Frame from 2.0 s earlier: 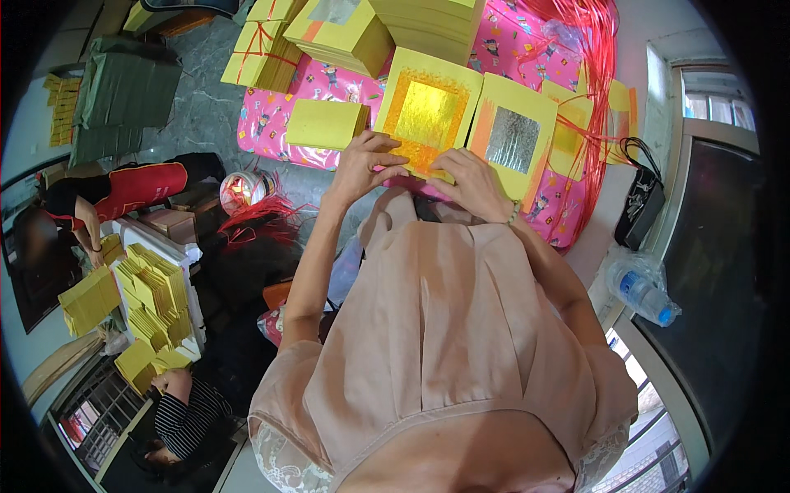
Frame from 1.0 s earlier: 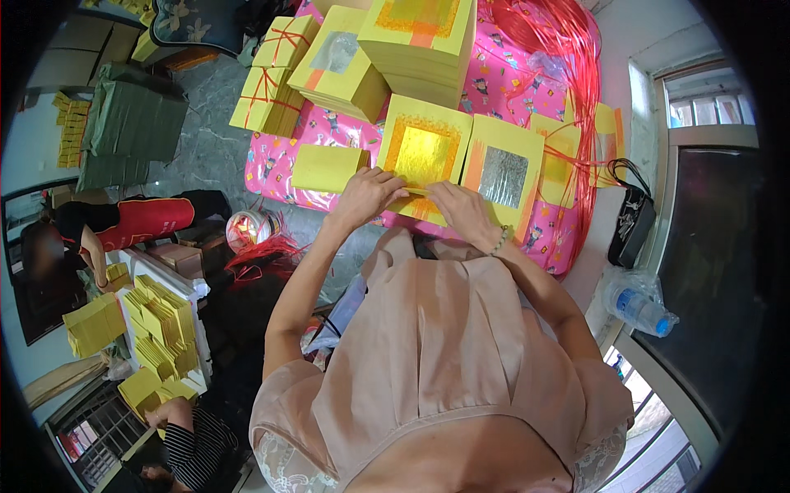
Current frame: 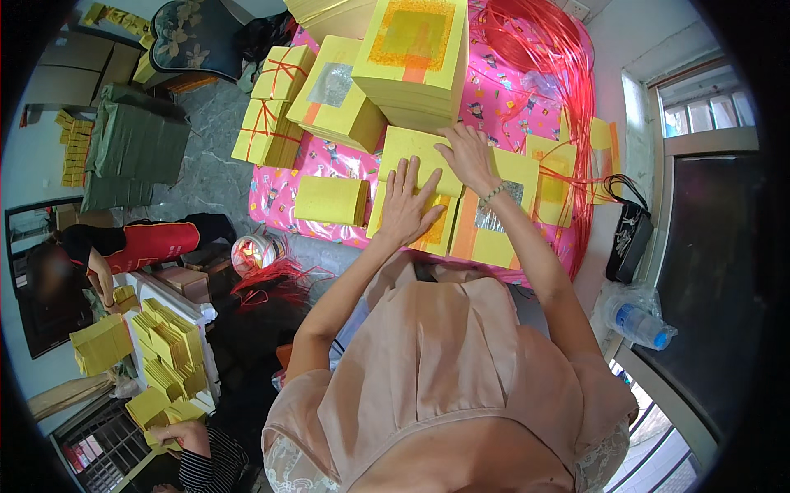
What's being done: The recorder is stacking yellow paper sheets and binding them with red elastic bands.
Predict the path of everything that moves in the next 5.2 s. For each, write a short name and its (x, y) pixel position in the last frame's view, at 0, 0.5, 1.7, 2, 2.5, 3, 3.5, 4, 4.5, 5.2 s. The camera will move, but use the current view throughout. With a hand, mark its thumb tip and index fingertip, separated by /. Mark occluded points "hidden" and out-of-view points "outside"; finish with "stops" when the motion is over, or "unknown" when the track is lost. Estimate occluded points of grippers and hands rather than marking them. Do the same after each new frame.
right hand: (439, 146)/(442, 134) (434, 148)/(435, 133) (440, 223)/(440, 188) (435, 227)/(439, 188) unknown

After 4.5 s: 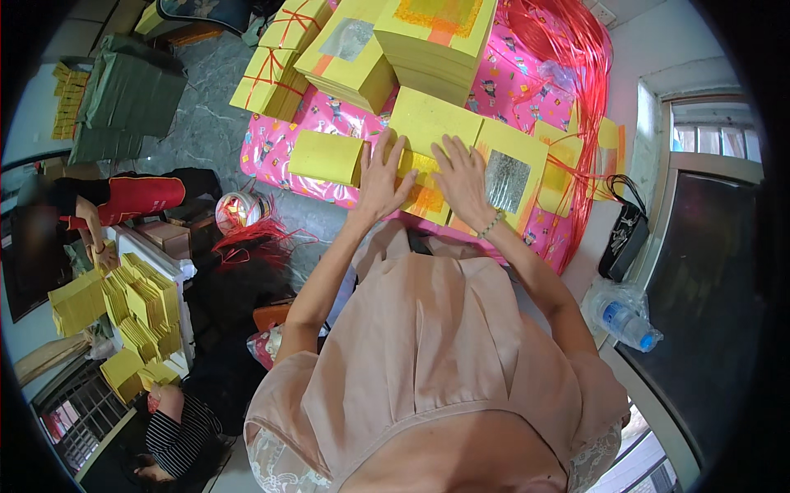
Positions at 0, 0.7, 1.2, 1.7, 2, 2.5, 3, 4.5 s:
yellow paper sheet with gold foil: (434, 126) (426, 122) (318, 149) (328, 156) stops
yellow paper sheet with gold foil: (425, 194) (425, 194) (425, 194) (425, 194) (425, 194) (425, 194) (423, 158) (427, 155)
left hand: (417, 175)/(401, 139) (425, 137)/(398, 137) (318, 160)/(302, 157) (322, 169)/(306, 169) (324, 168)/(298, 172) (324, 172)/(313, 158) (325, 167)/(316, 153) (407, 192)/(401, 186)
right hand: (434, 178)/(436, 147) (444, 160)/(443, 147) (464, 178)/(460, 164) (464, 182)/(460, 170) (461, 191)/(455, 179) (432, 225)/(434, 206) (436, 214)/(438, 211) (430, 217)/(442, 197)

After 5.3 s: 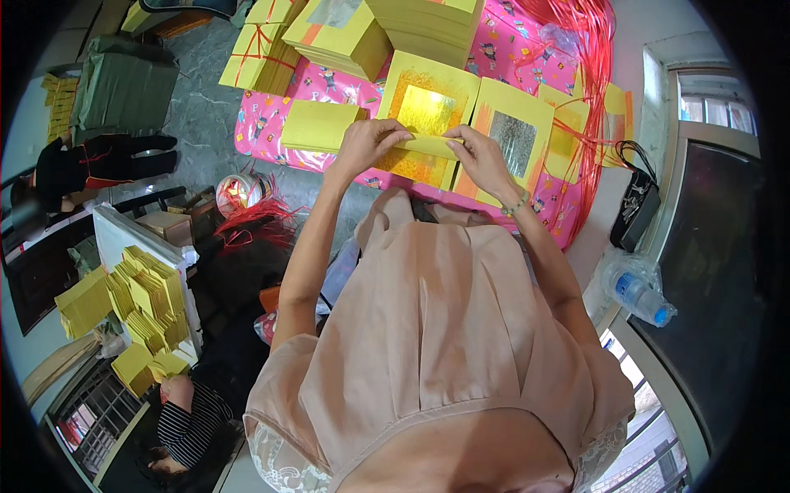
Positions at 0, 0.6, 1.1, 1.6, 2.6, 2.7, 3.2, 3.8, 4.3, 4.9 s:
yellow paper sheet with gold foil: (427, 111) (430, 94) stops
left hand: (408, 137)/(403, 135) (428, 142)/(432, 112) unknown
right hand: (450, 145)/(450, 140) (469, 91)/(470, 88) (459, 74)/(462, 68) (436, 79)/(435, 66) (442, 138)/(441, 111) (439, 149)/(442, 116) (429, 160)/(440, 116) (428, 162)/(437, 122) (432, 168)/(445, 132) (429, 151)/(435, 122)

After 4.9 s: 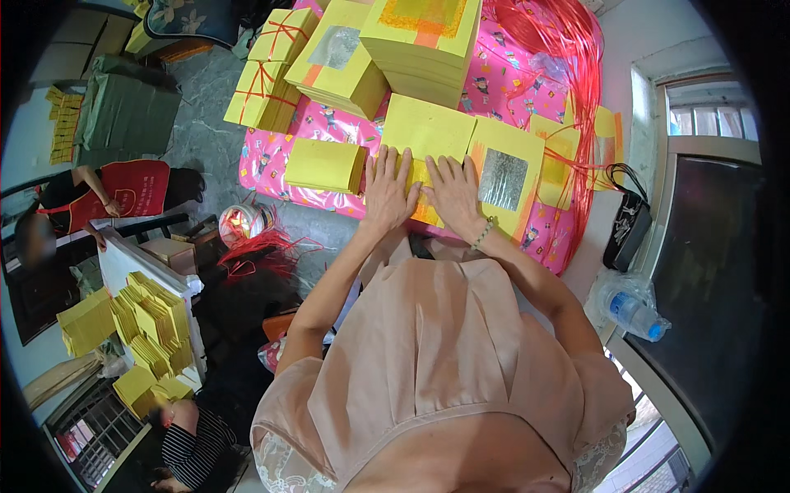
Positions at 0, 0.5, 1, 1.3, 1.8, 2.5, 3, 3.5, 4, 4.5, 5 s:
yellow paper sheet with gold foil: (428, 128) (427, 130) (427, 129) (427, 125) (356, 142) (321, 165) (317, 170) (321, 165) stops
yellow paper sheet with gold foil: (421, 195) (421, 195) (421, 195) (421, 195) (421, 195) (421, 195) (421, 195) (421, 195) (421, 195) (415, 164) (420, 168)
left hand: (418, 184)/(405, 150) (418, 182)/(405, 149) (415, 163)/(398, 155) (429, 147)/(411, 149) (350, 157)/(341, 159) (320, 176)/(310, 180) (316, 183)/(299, 189) (331, 175)/(304, 166) (341, 175)/(308, 166) (341, 176)/(321, 160) (399, 210)/(396, 196)
right hand: (426, 187)/(431, 159) (437, 192)/(440, 164) (444, 168)/(444, 144) (444, 166)/(443, 151) (453, 178)/(451, 157) (461, 191)/(457, 168) (455, 195)/(449, 175) (458, 199)/(453, 183) (437, 226)/(437, 208) (437, 221)/(436, 213) (437, 209)/(440, 210)

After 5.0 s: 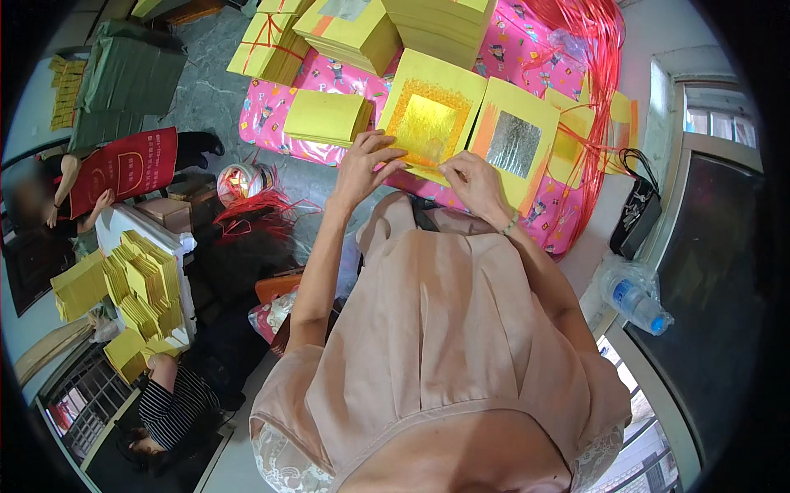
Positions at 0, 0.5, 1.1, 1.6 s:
yellow paper sheet with gold foil: (430, 118) (429, 119) (433, 104) (432, 87)
left hand: (403, 167)/(401, 153) (402, 164)/(400, 151) (405, 138)/(398, 114) (435, 136)/(434, 101)
right hand: (444, 169)/(446, 170) (443, 167)/(445, 167) (453, 144)/(455, 141) (471, 78)/(473, 81)

